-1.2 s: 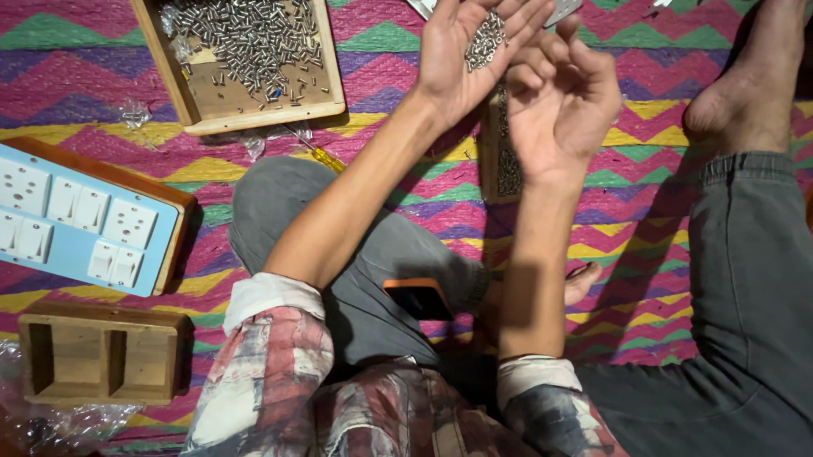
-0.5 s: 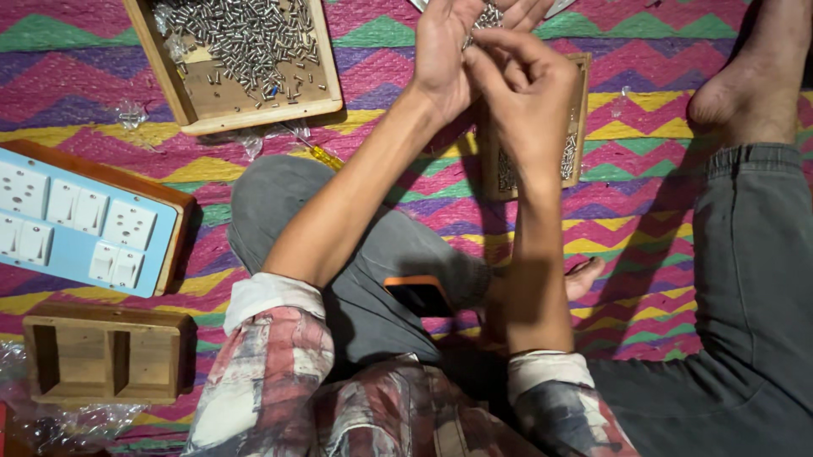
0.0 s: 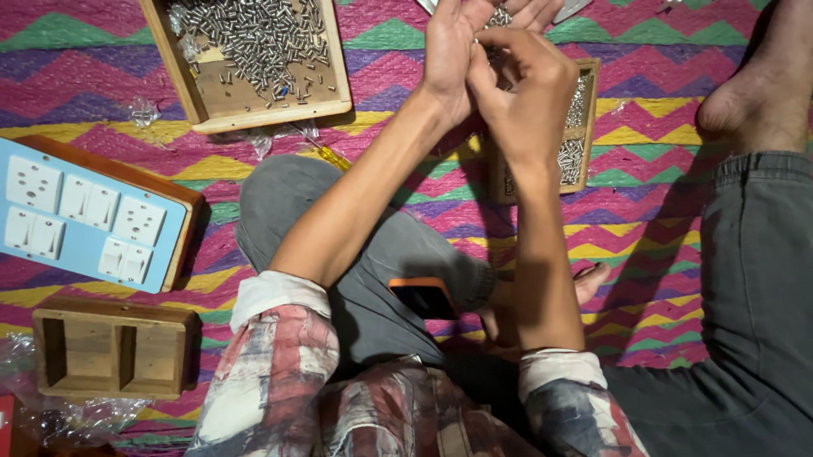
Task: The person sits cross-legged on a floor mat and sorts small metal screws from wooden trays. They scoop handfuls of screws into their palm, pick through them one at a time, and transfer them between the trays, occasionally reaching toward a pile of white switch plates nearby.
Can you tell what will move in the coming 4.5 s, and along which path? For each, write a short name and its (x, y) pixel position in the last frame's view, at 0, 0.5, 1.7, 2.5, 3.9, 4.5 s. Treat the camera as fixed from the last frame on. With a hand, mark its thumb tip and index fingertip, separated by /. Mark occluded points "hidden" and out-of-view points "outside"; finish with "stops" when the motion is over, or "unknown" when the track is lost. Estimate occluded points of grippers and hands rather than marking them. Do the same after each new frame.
handful of small metal screws and nuts: (498, 19) (495, 36) (492, 36) (493, 33) (481, 42) (493, 37)
right hand: (478, 49)/(486, 35) (531, 69)/(516, 64) (558, 74)/(539, 59) (527, 42)/(525, 40) (493, 37)/(500, 26) (523, 43)/(517, 38)

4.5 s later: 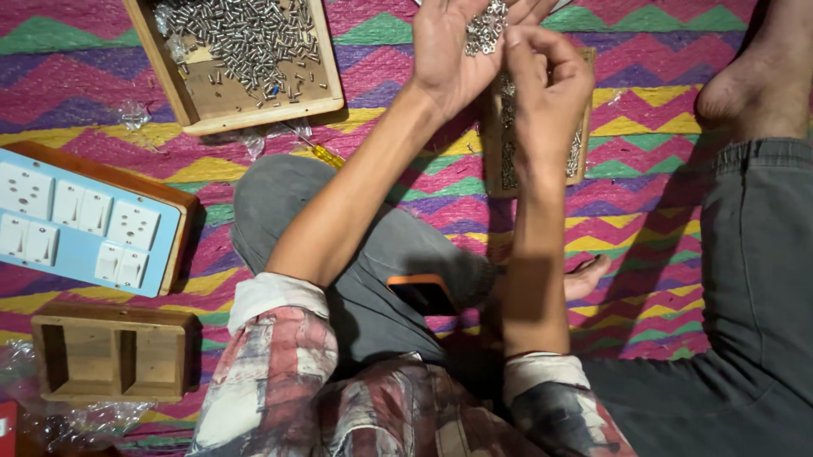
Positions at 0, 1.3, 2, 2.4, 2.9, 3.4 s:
right hand: (516, 33)/(510, 28) (504, 20)/(513, 13) (506, 23)/(516, 11) (504, 17)/(519, 10) (498, 9)/(517, 4) (491, 12)/outside

